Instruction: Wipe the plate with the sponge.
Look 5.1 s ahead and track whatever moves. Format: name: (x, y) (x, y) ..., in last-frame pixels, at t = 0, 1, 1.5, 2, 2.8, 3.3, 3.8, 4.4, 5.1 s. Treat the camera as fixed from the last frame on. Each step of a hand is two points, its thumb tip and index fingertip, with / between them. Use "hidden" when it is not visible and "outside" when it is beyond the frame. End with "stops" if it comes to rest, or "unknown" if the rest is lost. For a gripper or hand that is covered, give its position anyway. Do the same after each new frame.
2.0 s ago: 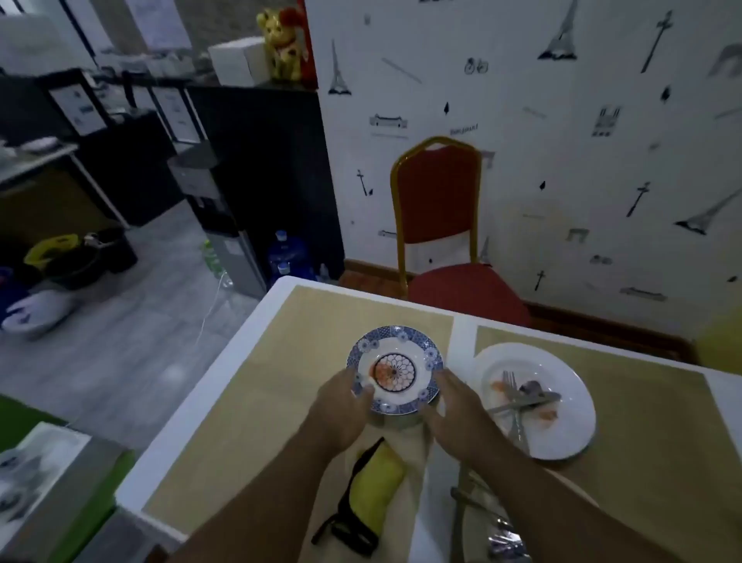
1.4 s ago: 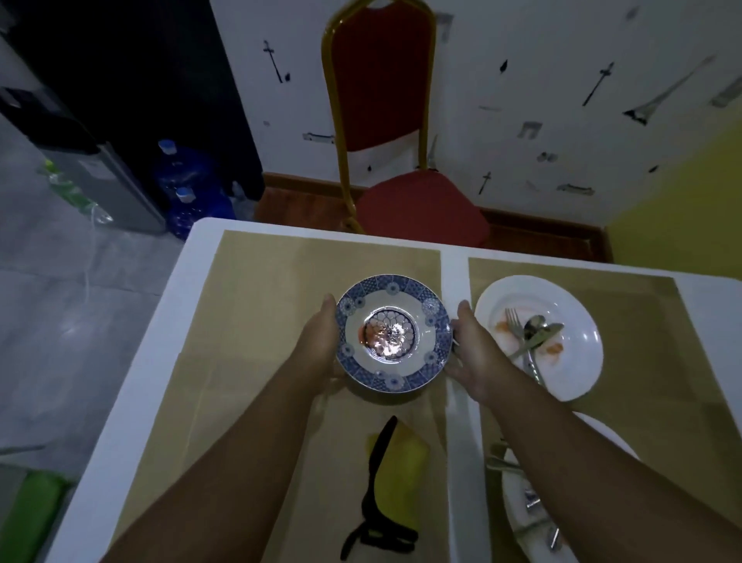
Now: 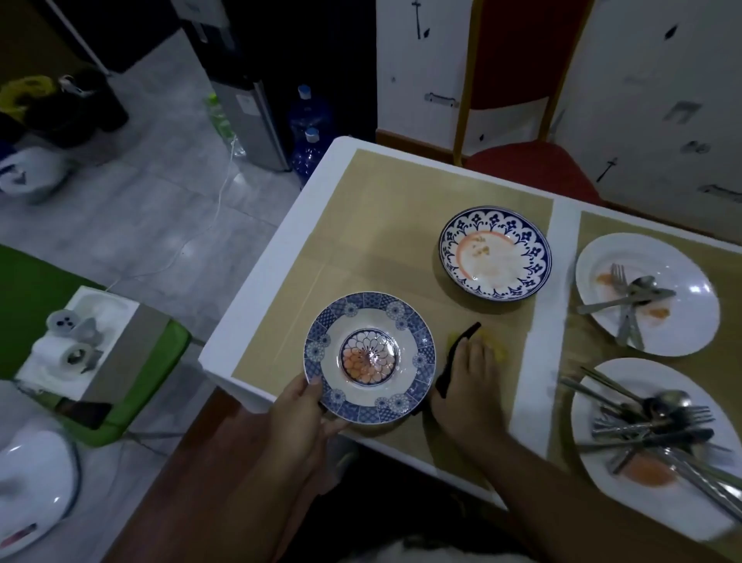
blue-rimmed plate with flower center: (370, 358) (441, 370) (453, 363) (439, 346) (429, 341) (426, 342) (423, 340) (431, 326) (432, 347)
yellow sponge with black trim: (470, 352) (404, 362) (418, 356) (452, 327) (442, 374) (418, 381) (436, 370) (455, 333) (421, 337)
left hand: (322, 375)/(332, 366) (379, 370)/(394, 364) (388, 365)/(406, 359) (374, 344)/(391, 339) (363, 343)/(380, 334) (364, 347)/(380, 341) (356, 342)/(372, 335) (382, 351)/(393, 343) (372, 331)/(397, 326)
right hand: (432, 381)/(466, 340) (412, 402)/(391, 359) (432, 386)/(404, 346) (460, 368)/(440, 315) (459, 407)/(425, 360) (447, 417)/(406, 374) (457, 390)/(432, 379) (478, 351)/(454, 336) (448, 373)/(419, 331)

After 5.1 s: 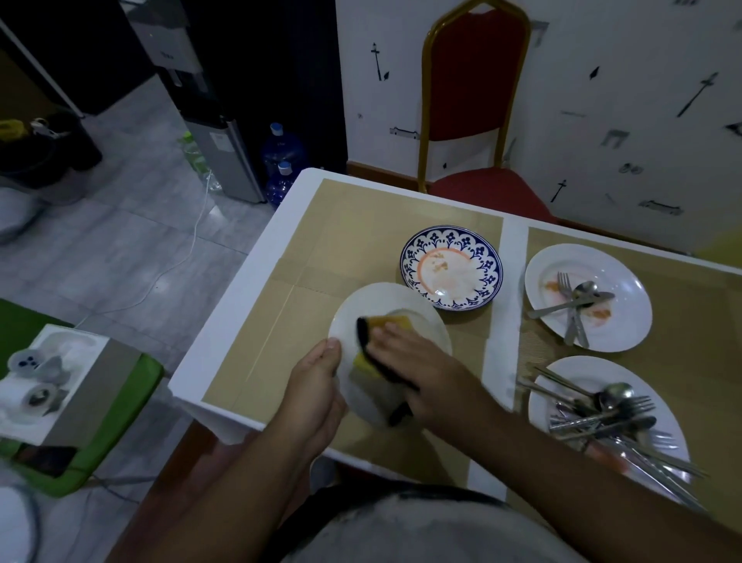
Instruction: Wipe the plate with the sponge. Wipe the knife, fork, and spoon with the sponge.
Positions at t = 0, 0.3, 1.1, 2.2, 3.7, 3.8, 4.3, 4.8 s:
blue-rimmed plate with flower center: (388, 352) (378, 357) (365, 357) (296, 332) (295, 339) stops
yellow sponge with black trim: (379, 344) (392, 378) (388, 375) (373, 356) (612, 426) (637, 438) (660, 447) (643, 446)
left hand: (334, 343)/(358, 336) (318, 349)/(338, 344) (317, 342)/(335, 338) (285, 380)/(299, 370) (569, 446)/(564, 422) (578, 446)/(574, 432) (582, 443)/(576, 444) (561, 455)/(575, 460)
right hand: (404, 376)/(375, 338) (428, 406)/(387, 381) (411, 407)/(382, 365) (394, 370)/(374, 335) (623, 453)/(632, 406) (648, 463)/(656, 417) (675, 483)/(679, 431) (670, 482)/(655, 428)

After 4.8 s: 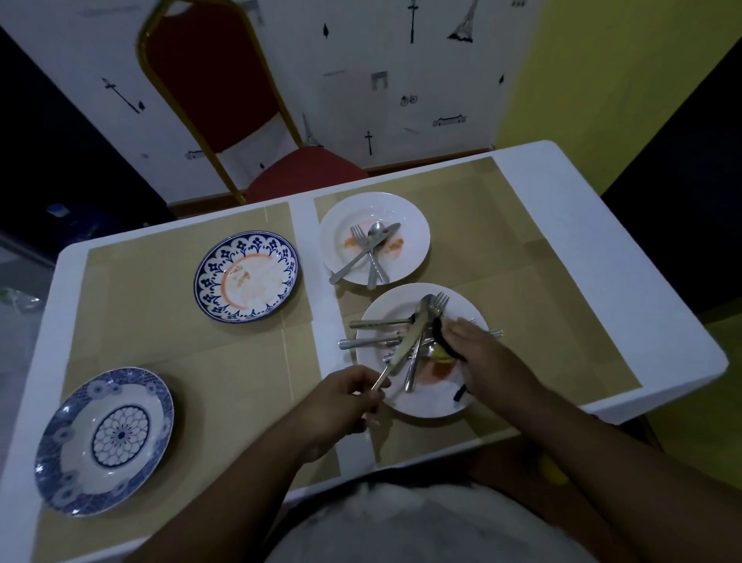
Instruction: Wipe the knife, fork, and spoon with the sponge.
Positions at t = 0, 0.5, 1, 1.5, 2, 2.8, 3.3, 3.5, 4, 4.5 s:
yellow sponge with black trim: (443, 342) (403, 346) (431, 323) (435, 321) (340, 364) (263, 404) (264, 403) (260, 397) (373, 353) (446, 347)
silver table knife: (394, 363) (386, 364) (388, 357) (388, 370) (310, 386) (217, 415) stops
silver fork: hidden hidden hidden hidden hidden (393, 342) (393, 342) (393, 342) (406, 336) (419, 330)
left hand: (376, 394)/(390, 391) (374, 368)/(389, 368) (368, 382)/(384, 379) (367, 382)/(384, 385) (306, 406)/(313, 401) (217, 441)/(220, 426) (223, 464)/(221, 410) (232, 435)/(228, 392) (341, 379)/(342, 341) (406, 352)/(399, 356)
right hand: (469, 358)/(444, 323) (428, 389)/(399, 348) (455, 340)/(437, 299) (460, 338)/(437, 303) (364, 379)/(334, 342) (284, 420)/(253, 386) (288, 423)/(254, 389) (284, 408)/(255, 374) (393, 371)/(376, 328) (467, 366)/(449, 324)

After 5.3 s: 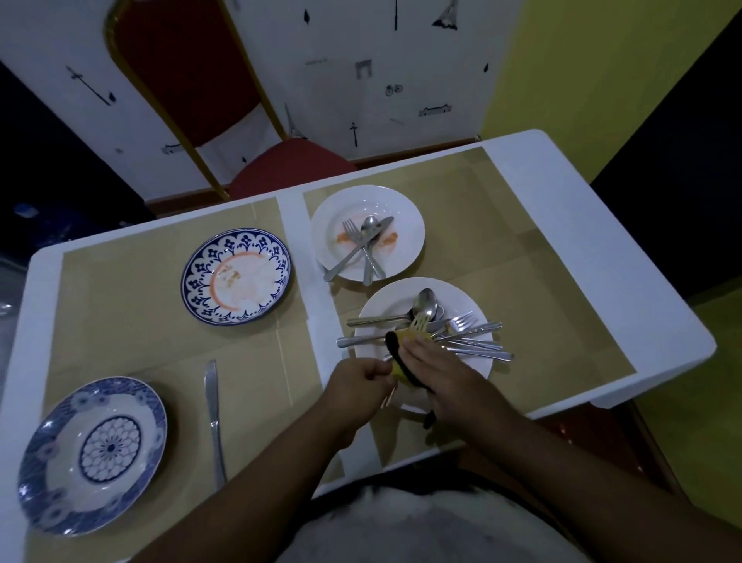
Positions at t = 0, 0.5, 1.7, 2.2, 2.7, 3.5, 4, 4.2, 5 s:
yellow sponge with black trim: (403, 354) (404, 346) (430, 332) (397, 349) (409, 329) (276, 393) (287, 404) (290, 406) (375, 360)
silver fork: (398, 374) (378, 384) (383, 370) (382, 381) (381, 382) (254, 423) (257, 405) stops
left hand: (390, 379)/(401, 376) (365, 396)/(375, 399) (360, 388)/(379, 386) (373, 395)/(388, 382) (379, 402)/(387, 390) (256, 439)/(260, 432) (264, 466)/(262, 406) (269, 455)/(258, 396) (374, 399)/(368, 346)
right hand: (427, 381)/(402, 346) (434, 369)/(402, 332) (445, 347)/(432, 314) (425, 368)/(400, 328) (441, 349)/(412, 319) (308, 399)/(270, 371) (303, 418)/(285, 383) (306, 432)/(283, 387) (402, 374)/(369, 332)

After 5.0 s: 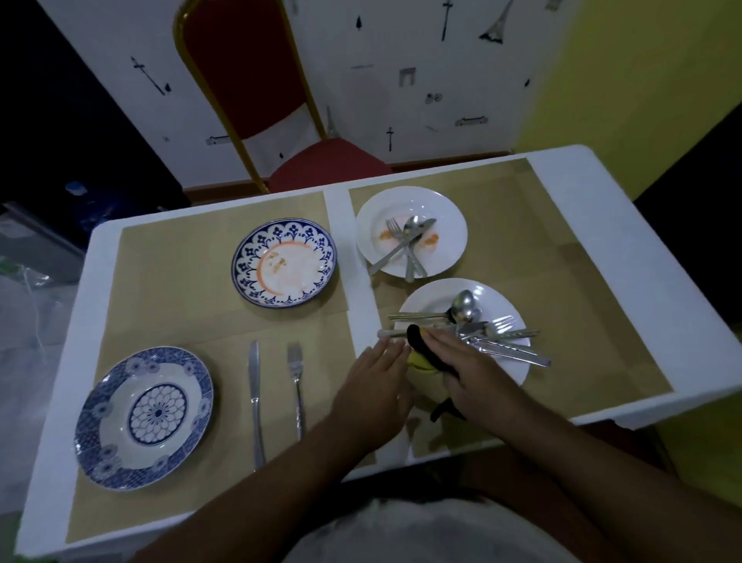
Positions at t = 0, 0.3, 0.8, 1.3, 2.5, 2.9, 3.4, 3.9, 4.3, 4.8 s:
yellow sponge with black trim: (422, 352) (470, 337) (482, 340) (461, 335) (441, 339) (478, 323) (429, 340) (367, 343) (352, 371) (353, 376)
silver spoon: (458, 322) (463, 334) (461, 336) (463, 361) (430, 368) (441, 344) (415, 362) (322, 385) (317, 389) (320, 380)
left hand: (418, 389)/(414, 338) (457, 371)/(455, 362) (456, 356)/(453, 350) (448, 377)/(468, 373) (418, 365)/(439, 366) (410, 363)/(431, 365) (402, 374)/(421, 377) (328, 410)/(338, 407) (328, 407)/(328, 401) (333, 421)/(331, 366)
right hand: (446, 368)/(419, 323) (495, 349)/(470, 315) (506, 348)/(480, 315) (490, 356)/(462, 326) (474, 364)/(440, 331) (506, 334)/(478, 300) (465, 366)/(425, 335) (392, 354)/(363, 319) (379, 377)/(348, 347) (375, 384)/(349, 351)

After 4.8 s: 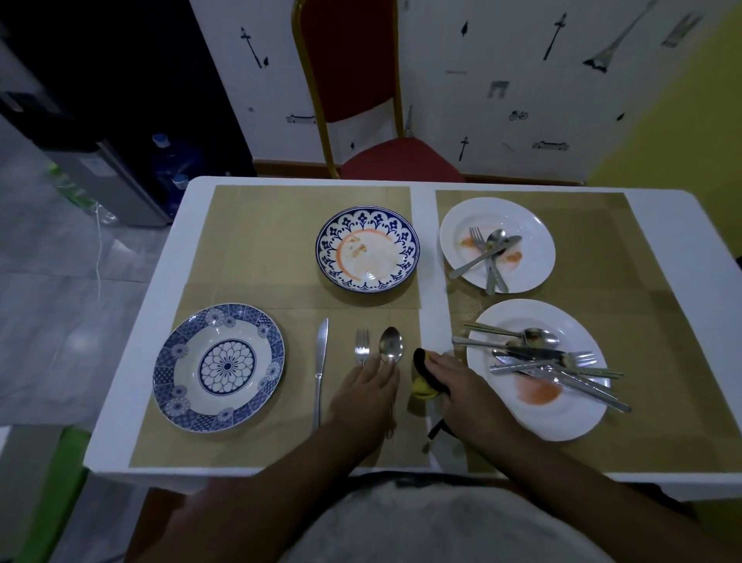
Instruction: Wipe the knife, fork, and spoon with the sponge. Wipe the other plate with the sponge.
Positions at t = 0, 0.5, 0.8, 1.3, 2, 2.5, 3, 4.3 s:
navy-patterned plate with white center: (368, 250) (368, 250) (368, 250) (368, 250) (372, 275) (417, 323) (389, 329) (377, 314)
yellow sponge with black trim: (424, 375) (431, 371) (424, 326) (384, 270) (395, 264) (400, 292) (373, 386) (407, 338)
left hand: (391, 415)/(397, 360) (405, 410)/(404, 355) (396, 354)/(377, 312) (338, 271)/(340, 280) (346, 291)/(340, 291) (361, 326)/(372, 311) (322, 329)/(339, 316) (318, 320)/(330, 309)
right hand: (445, 388)/(424, 349) (451, 382)/(432, 342) (450, 337)/(423, 301) (403, 280)/(385, 251) (413, 268)/(391, 241) (423, 308)/(393, 287) (396, 387)/(352, 385) (425, 358)/(399, 328)

